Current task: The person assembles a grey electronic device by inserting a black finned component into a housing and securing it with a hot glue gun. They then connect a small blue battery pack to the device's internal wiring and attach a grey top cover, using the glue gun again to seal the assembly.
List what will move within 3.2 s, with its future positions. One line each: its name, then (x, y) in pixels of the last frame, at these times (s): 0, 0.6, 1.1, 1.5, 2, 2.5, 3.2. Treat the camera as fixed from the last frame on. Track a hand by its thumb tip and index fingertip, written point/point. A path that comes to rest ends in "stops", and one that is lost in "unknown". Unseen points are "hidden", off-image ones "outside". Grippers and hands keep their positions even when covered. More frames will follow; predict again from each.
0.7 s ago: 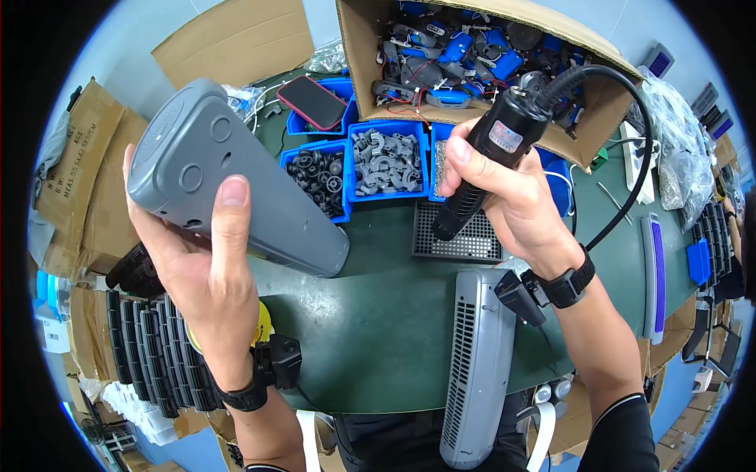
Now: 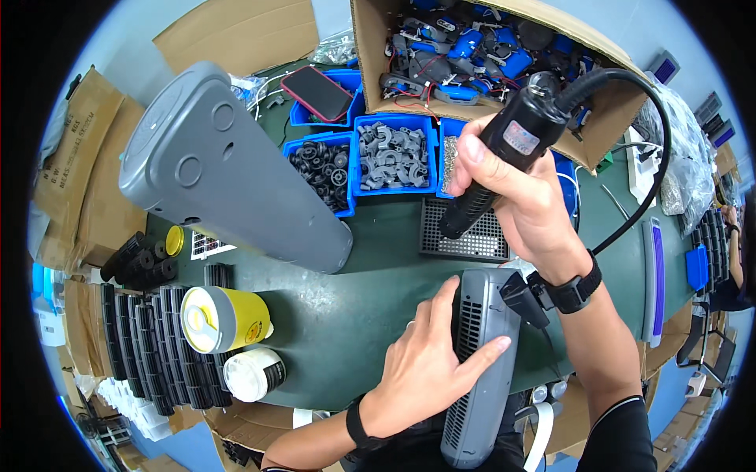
black corded electric screwdriver: (506, 153) (477, 174) (535, 174) (580, 250) (559, 272) (508, 270) (513, 166)
grey vented device housing: (482, 368) (480, 374) (428, 378) (427, 386) (426, 386) (426, 389) (459, 375)
left hand: (501, 345)/(444, 280) (517, 324)/(469, 256) (458, 326)/(409, 259) (458, 322)/(411, 257) (457, 321)/(414, 258) (455, 323)/(422, 260) (490, 396)/(429, 328)
right hand: (459, 146)/(459, 148) (406, 203)/(430, 182) (472, 171)/(469, 164) (566, 308)/(499, 213) (450, 357)/(469, 246) (367, 395)/(389, 295) (474, 139)/(471, 152)

